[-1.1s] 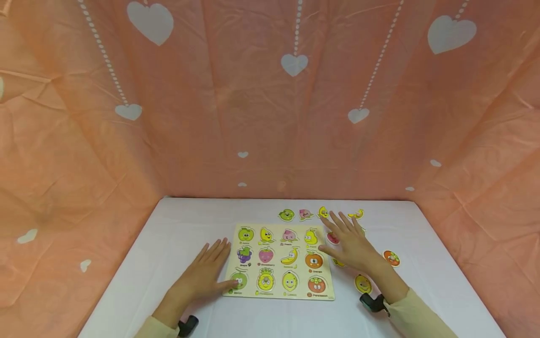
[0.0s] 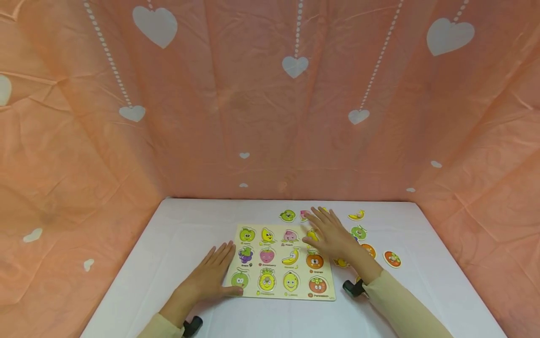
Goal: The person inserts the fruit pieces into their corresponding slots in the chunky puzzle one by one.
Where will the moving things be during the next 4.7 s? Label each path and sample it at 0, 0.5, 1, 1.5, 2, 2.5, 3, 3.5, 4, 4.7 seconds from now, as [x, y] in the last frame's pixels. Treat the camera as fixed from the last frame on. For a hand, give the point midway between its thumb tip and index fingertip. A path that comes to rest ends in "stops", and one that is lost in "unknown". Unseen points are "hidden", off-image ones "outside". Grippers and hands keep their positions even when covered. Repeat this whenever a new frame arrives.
right hand: [301, 226] [294, 223] [289, 220] [288, 216] [284, 217] [283, 214] [283, 215] [283, 215] [282, 214] [275, 216]

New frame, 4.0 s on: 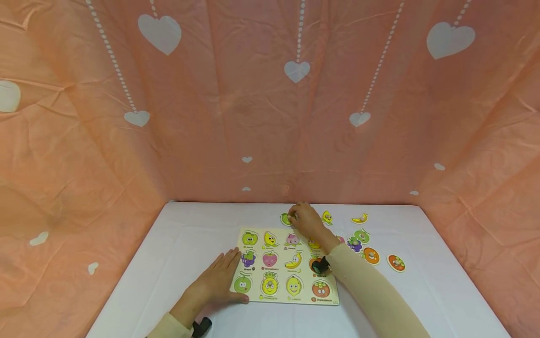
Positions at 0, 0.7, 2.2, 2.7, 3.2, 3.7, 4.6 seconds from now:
green apple puzzle piece: [288, 219] [280, 220] [258, 230] [252, 234] stops
right hand: [285, 217] [278, 219] [256, 230] [251, 234] [249, 237] stops

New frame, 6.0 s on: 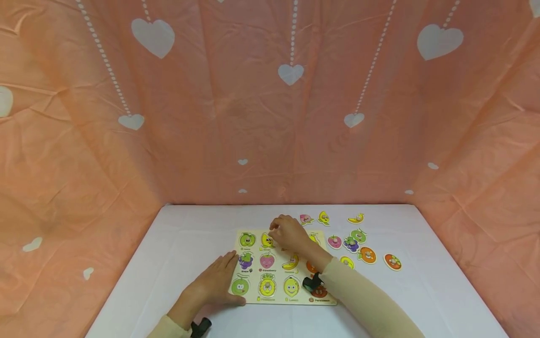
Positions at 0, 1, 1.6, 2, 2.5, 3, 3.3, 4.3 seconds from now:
right hand: [266, 233] [285, 227] [302, 223] [311, 221] [318, 218] stops

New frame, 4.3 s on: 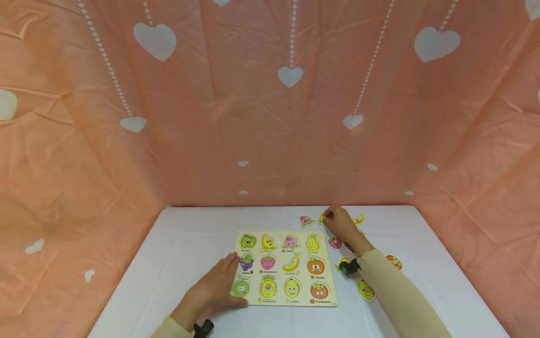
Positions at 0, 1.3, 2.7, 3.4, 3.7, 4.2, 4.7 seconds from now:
yellow mango puzzle piece: [323, 219] [305, 219] [278, 232] [269, 238] stops
right hand: [321, 219] [302, 220] [272, 233] [265, 240] stops

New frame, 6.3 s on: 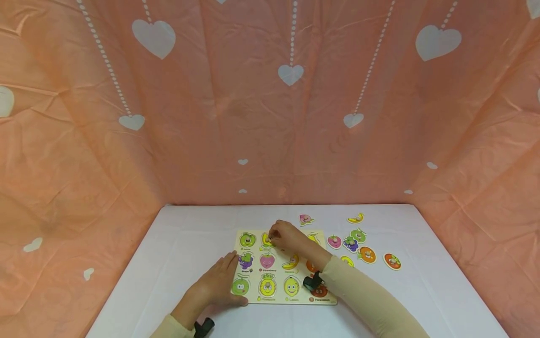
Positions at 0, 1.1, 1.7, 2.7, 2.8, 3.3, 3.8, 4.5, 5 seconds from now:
right hand: [267, 240] [290, 225] [299, 220] [302, 218] [302, 218] [301, 219] [301, 219] [299, 221] [296, 226]

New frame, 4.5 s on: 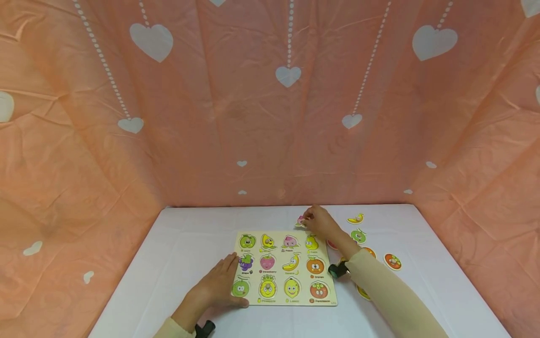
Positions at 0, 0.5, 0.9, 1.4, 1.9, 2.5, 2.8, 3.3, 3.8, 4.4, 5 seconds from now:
pink peach puzzle piece: [302, 222] [300, 226] [296, 231] [292, 238] stops
right hand: [299, 222] [296, 227] [293, 233] [289, 239] [286, 241] [286, 242] [285, 242] [286, 242] [286, 242] [289, 242] [302, 241]

